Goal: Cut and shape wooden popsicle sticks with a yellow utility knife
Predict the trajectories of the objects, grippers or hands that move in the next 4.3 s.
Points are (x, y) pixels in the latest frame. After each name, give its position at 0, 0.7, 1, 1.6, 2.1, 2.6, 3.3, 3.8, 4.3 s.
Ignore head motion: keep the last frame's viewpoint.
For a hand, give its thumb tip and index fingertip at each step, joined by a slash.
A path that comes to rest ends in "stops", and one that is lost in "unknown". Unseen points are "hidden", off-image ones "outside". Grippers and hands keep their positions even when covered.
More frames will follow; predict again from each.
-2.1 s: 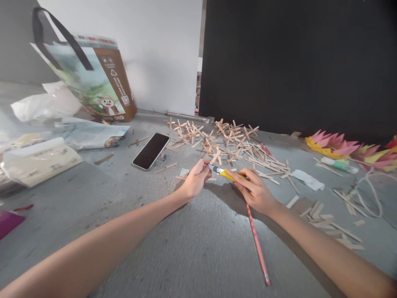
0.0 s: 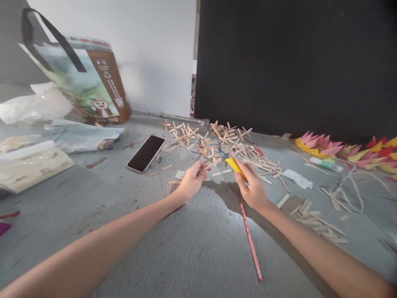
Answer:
yellow and black utility knife: (235, 166) (231, 171) (233, 171) (233, 179) (230, 179) (229, 180) (226, 185) stops
wooden popsicle stick: (212, 163) (213, 171) (214, 169) (205, 164) (210, 165) stops
left hand: (206, 168)/(208, 172) (215, 174)/(217, 164) (220, 175)/(221, 174) (207, 172)/(210, 165) (212, 170)/(211, 180) (206, 171)/(208, 180) stops
right hand: (238, 175)/(234, 160) (226, 179)/(232, 188) (226, 179)/(229, 186) (234, 185)/(230, 174) (234, 185)/(226, 171) (233, 187)/(225, 171) (228, 189)/(222, 174) stops

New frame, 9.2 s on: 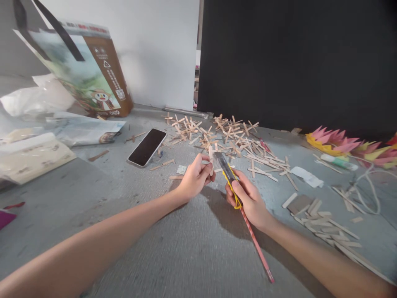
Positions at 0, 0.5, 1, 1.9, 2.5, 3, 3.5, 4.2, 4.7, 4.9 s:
yellow and black utility knife: (229, 178) (234, 178) (228, 173) (231, 171) (228, 173) (237, 165) (239, 175) (230, 177) (224, 180) (224, 180)
right hand: (234, 182)/(225, 171) (233, 183)/(228, 169) (233, 180)/(227, 165) (237, 177)/(230, 162) (234, 180)/(227, 165) (241, 171)/(236, 158) (237, 181)/(235, 166) (233, 185)/(227, 168) (230, 187)/(224, 170) (228, 188)/(223, 171)

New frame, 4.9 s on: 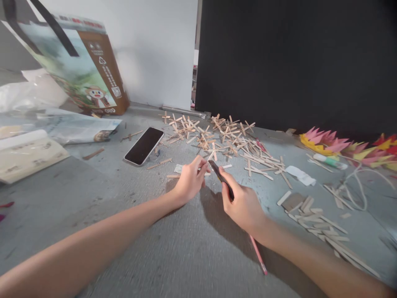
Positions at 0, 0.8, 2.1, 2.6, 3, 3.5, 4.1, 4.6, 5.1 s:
yellow and black utility knife: (221, 179) (221, 178) (222, 177) (220, 178) (220, 180) (217, 183) (212, 184) (217, 183) (224, 178)
left hand: (209, 165)/(208, 171) (203, 163)/(203, 166) (204, 162)/(204, 164) (204, 162)/(202, 165) (203, 162)/(202, 166) (204, 161)/(202, 164) (202, 159)/(201, 161) stops
right hand: (225, 186)/(220, 170) (225, 185)/(219, 167) (225, 185)/(220, 168) (222, 187)/(219, 170) (220, 187)/(216, 171) (217, 186)/(215, 171) (211, 192)/(213, 170) (214, 191)/(214, 168) (224, 181)/(217, 163)

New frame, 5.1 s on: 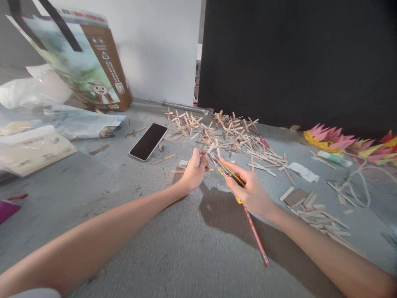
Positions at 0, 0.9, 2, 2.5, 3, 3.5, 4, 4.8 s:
right hand: (228, 176)/(221, 158) (226, 180)/(220, 160) (222, 183)/(219, 162) (223, 184)/(218, 161) (227, 182)/(219, 161) (228, 183)/(217, 162) (229, 180)/(219, 161) (234, 176)/(223, 160)

